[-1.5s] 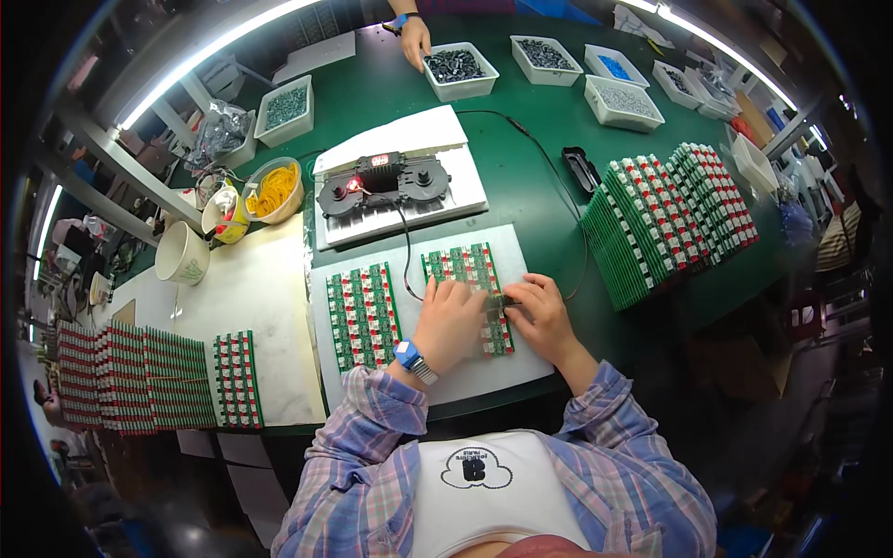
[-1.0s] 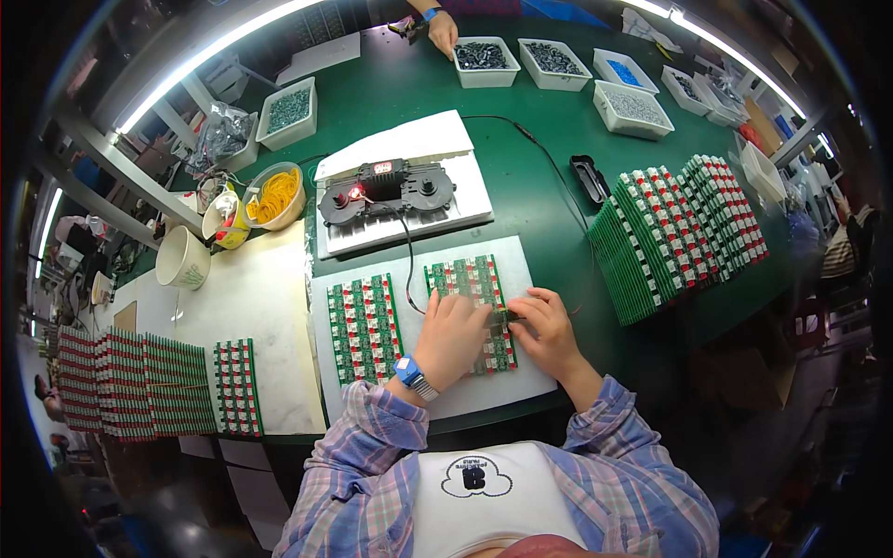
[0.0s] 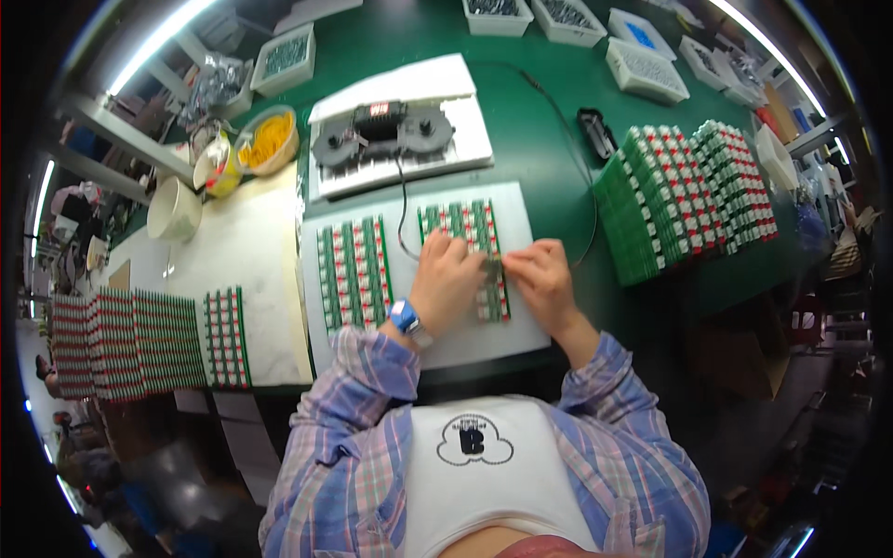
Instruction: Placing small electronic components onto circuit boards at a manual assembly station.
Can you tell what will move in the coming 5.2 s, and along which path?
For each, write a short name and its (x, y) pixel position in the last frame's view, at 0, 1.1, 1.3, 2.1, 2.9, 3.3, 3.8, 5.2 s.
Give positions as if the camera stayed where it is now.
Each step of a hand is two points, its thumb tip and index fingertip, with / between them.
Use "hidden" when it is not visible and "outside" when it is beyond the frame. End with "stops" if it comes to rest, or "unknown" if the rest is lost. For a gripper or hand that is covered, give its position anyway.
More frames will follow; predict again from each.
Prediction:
small green test probe board with wires: (493, 262) (498, 283) (498, 282) (499, 281) (495, 281) (498, 283) (500, 297) (493, 294)
left hand: (480, 277)/(483, 258) (485, 294)/(488, 275) (484, 294)/(487, 274) (484, 295)/(491, 271) (486, 293)/(490, 272) (483, 299)/(488, 275) (485, 309)/(491, 289) (482, 306)/(487, 282)
right hand: (512, 274)/(507, 259) (514, 294)/(511, 281) (513, 295)/(510, 276) (516, 292)/(512, 276) (516, 290)/(510, 278) (517, 290)/(513, 280) (520, 302)/(514, 291) (511, 305)/(505, 287)

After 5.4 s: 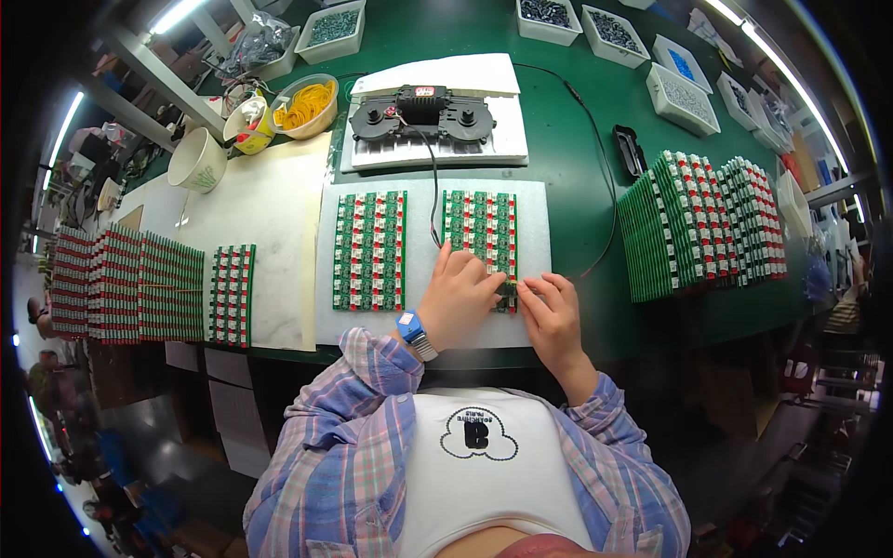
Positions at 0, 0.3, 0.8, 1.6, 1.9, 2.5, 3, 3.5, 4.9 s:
left hand: (494, 299)/(504, 277) (494, 300)/(502, 279) (490, 298)/(501, 273) (481, 303)/(493, 281) (483, 305)/(492, 284) (484, 308)/(491, 289) (483, 306)/(491, 287) (484, 306)/(494, 283) (482, 307)/(488, 287)

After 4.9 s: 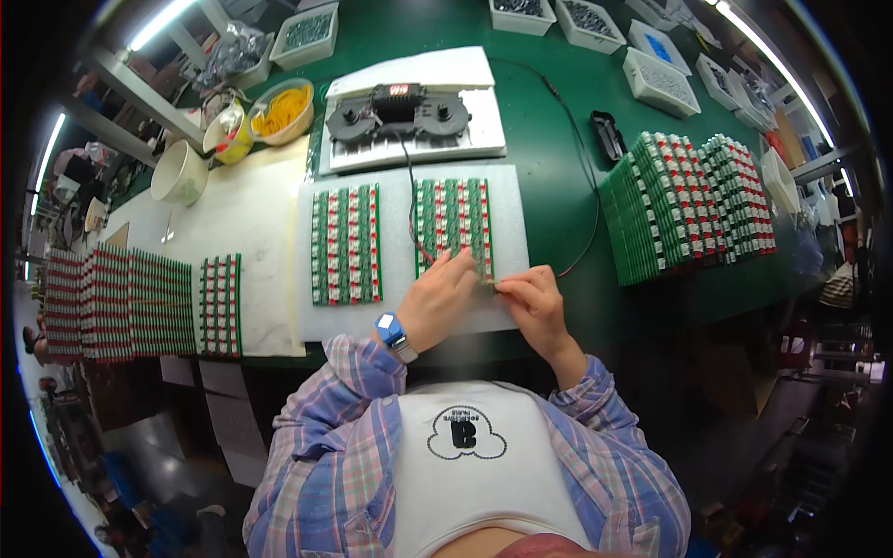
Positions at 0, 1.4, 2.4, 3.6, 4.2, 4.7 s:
small green test probe board with wires: (486, 286) (464, 288) (455, 288) (464, 287) (463, 270) (465, 271)
left hand: (469, 299)/(474, 279) (447, 300)/(455, 276) (437, 303)/(448, 279) (447, 297)/(453, 276) (445, 282)/(453, 259) (443, 285)/(452, 259)
right hand: (504, 298)/(500, 287) (485, 300)/(479, 284) (475, 303)/(470, 289) (484, 295)/(478, 286) (482, 279)/(478, 269) (484, 287)/(479, 269)

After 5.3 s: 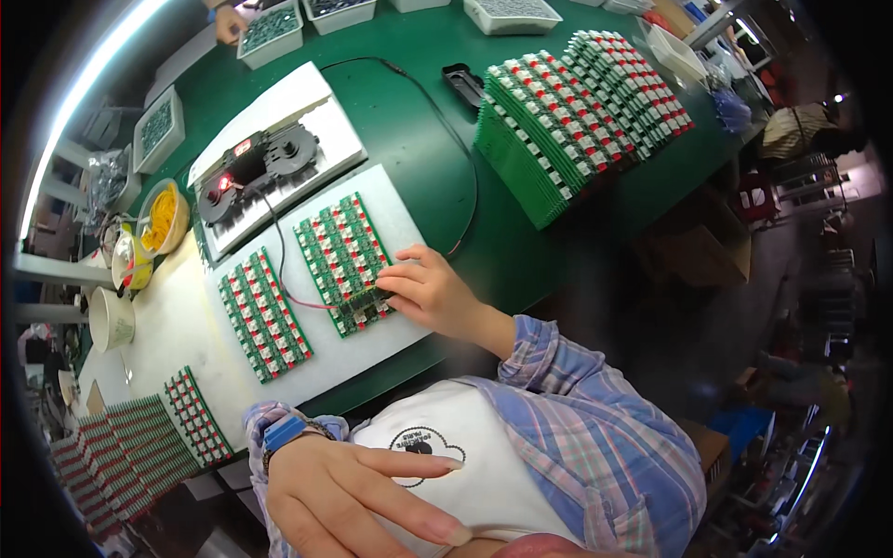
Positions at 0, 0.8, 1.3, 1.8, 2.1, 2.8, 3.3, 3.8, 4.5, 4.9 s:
small green test probe board with wires: (366, 297) (345, 290) (364, 299) (378, 294) (380, 294) (371, 276) (376, 272) (387, 255) (394, 245) (394, 245)
left hand: outside (322, 309)/(318, 286) (349, 318)/(346, 291) (367, 310)/(361, 288) (372, 309)/(366, 291) (363, 291)/(355, 273) (369, 285)/(360, 270) (374, 277)/(363, 261) unknown
right hand: (394, 301)/(381, 284) (364, 296)/(360, 283) (392, 303)/(378, 286) (404, 298)/(389, 287) (402, 293)/(389, 284) (395, 274)/(381, 266) (404, 266)/(386, 257) (414, 252)/(399, 239) (422, 246)/(404, 234) (421, 244)/(405, 232)

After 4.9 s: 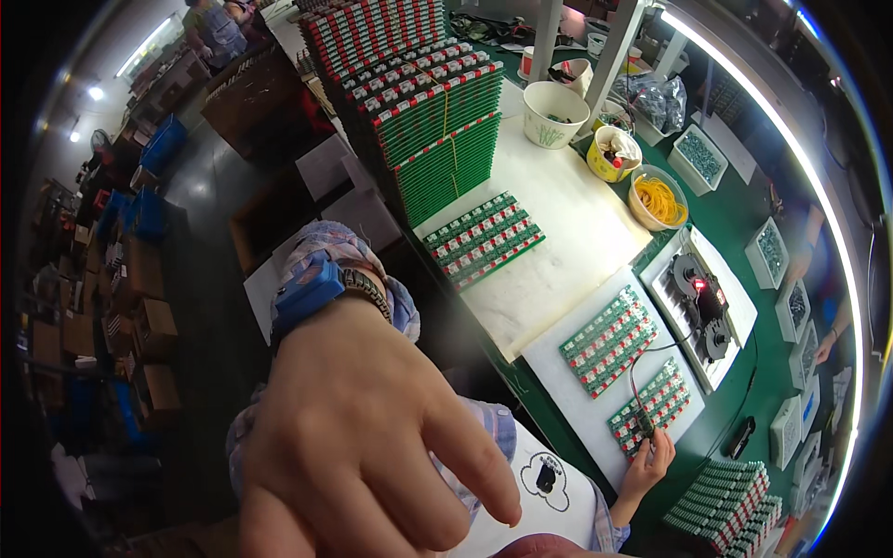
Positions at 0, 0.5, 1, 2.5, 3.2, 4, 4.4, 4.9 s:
small green test probe board with wires: (646, 423) (644, 421) (634, 417) (647, 411) (645, 412) (643, 411) (639, 405) (637, 401)
left hand: outside outside (636, 431)/(642, 427) (636, 404)/(651, 398) (633, 407)/(647, 400) (629, 405)/(643, 400) (627, 406)/(642, 399) (624, 395)/(640, 390)
right hand: (648, 443)/(658, 431) (642, 439)/(653, 427) (637, 440)/(647, 427) (646, 426)/(654, 420) (644, 429)/(656, 418) (639, 427)/(649, 417) (638, 422)/(650, 413) (635, 419)/(645, 412)

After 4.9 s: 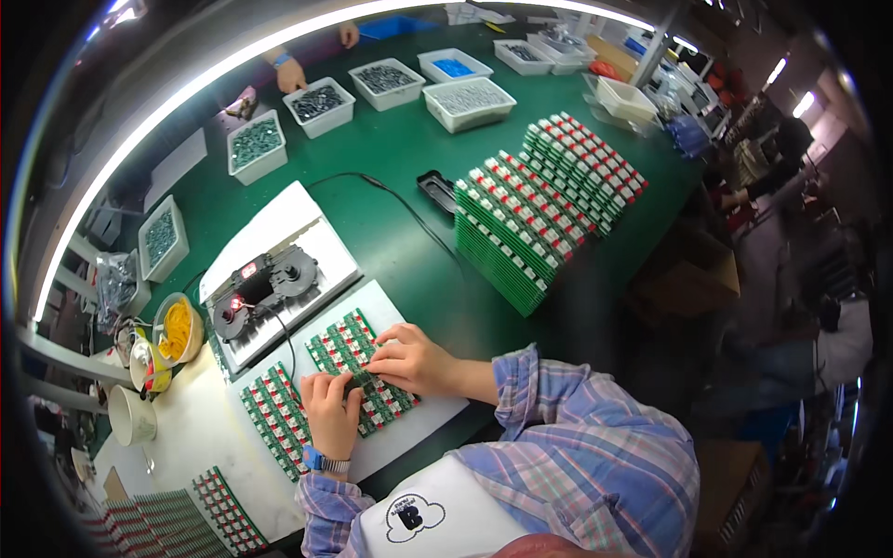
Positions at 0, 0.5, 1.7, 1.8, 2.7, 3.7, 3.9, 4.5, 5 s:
small green test probe board with wires: (360, 378) (355, 378) (362, 358) (361, 358) (361, 359) (363, 360) (358, 351) (355, 345) (352, 345)
left hand: (354, 392)/(348, 376) (352, 390)/(346, 376) (356, 371)/(348, 356) (355, 372)/(348, 357) unknown
right hand: (383, 378)/(372, 370) (382, 374)/(372, 371) (384, 357)/(372, 351) (384, 356)/(370, 348) (384, 357)/(370, 347) (381, 351)/(371, 348) (379, 346)/(369, 341) (372, 342)/(364, 337) (373, 349)/(358, 336)

